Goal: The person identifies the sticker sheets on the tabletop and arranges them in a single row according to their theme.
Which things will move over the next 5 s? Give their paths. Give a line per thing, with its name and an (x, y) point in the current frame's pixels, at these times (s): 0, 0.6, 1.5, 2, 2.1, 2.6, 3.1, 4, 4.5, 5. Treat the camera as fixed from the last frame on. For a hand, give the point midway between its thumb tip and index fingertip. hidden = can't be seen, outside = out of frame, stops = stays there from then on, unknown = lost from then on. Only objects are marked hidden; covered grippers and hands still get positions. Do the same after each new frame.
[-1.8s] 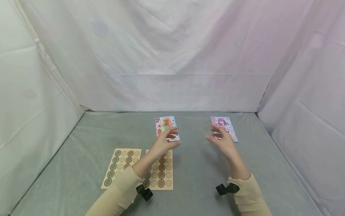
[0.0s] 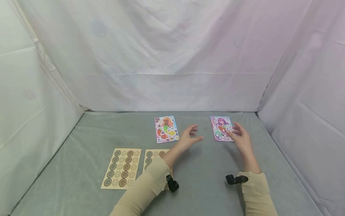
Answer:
left hand: (202, 132) (206, 134) (215, 135) (216, 135) (217, 135) (217, 135) (216, 135) (213, 134) stops
right hand: (233, 127) (238, 128) (239, 131) stops

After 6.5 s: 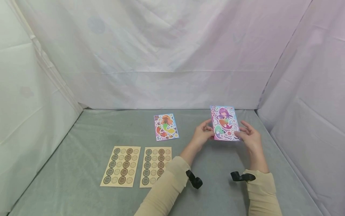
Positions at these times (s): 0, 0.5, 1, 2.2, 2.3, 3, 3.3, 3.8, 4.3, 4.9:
purple-haired mermaid sticker sheet: (225, 123) (225, 124) (224, 125) (220, 132) (219, 133) (216, 142) (215, 146) (214, 152) (213, 156) (213, 161)
left hand: (216, 127) (215, 127) (214, 129) (208, 135) (207, 136) (204, 142) (202, 145) (201, 150) (201, 153) (201, 158)
right hand: (240, 127) (239, 127) (237, 126) (233, 133) (232, 134) (229, 142) (227, 146) (226, 151) (225, 156) (224, 159)

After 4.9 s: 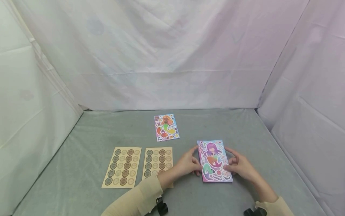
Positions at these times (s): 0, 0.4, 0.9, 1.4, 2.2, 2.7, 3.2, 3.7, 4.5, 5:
left hand: (202, 158) (201, 160) (201, 162) (200, 163) (199, 161) (200, 161) (199, 159) (198, 153) (193, 144) (184, 136)
right hand: (225, 159) (225, 160) (224, 161) (223, 161) (223, 162) (223, 162) (223, 160) (223, 157) (220, 149) (218, 144)

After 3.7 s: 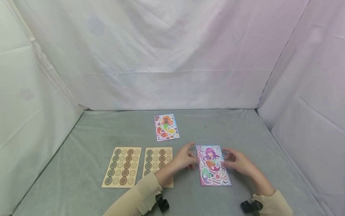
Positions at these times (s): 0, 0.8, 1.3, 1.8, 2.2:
left hand: (198, 153) (193, 144) (184, 136) (175, 129) (169, 125)
right hand: (223, 158) (221, 149) (218, 144) (214, 140) (209, 136)

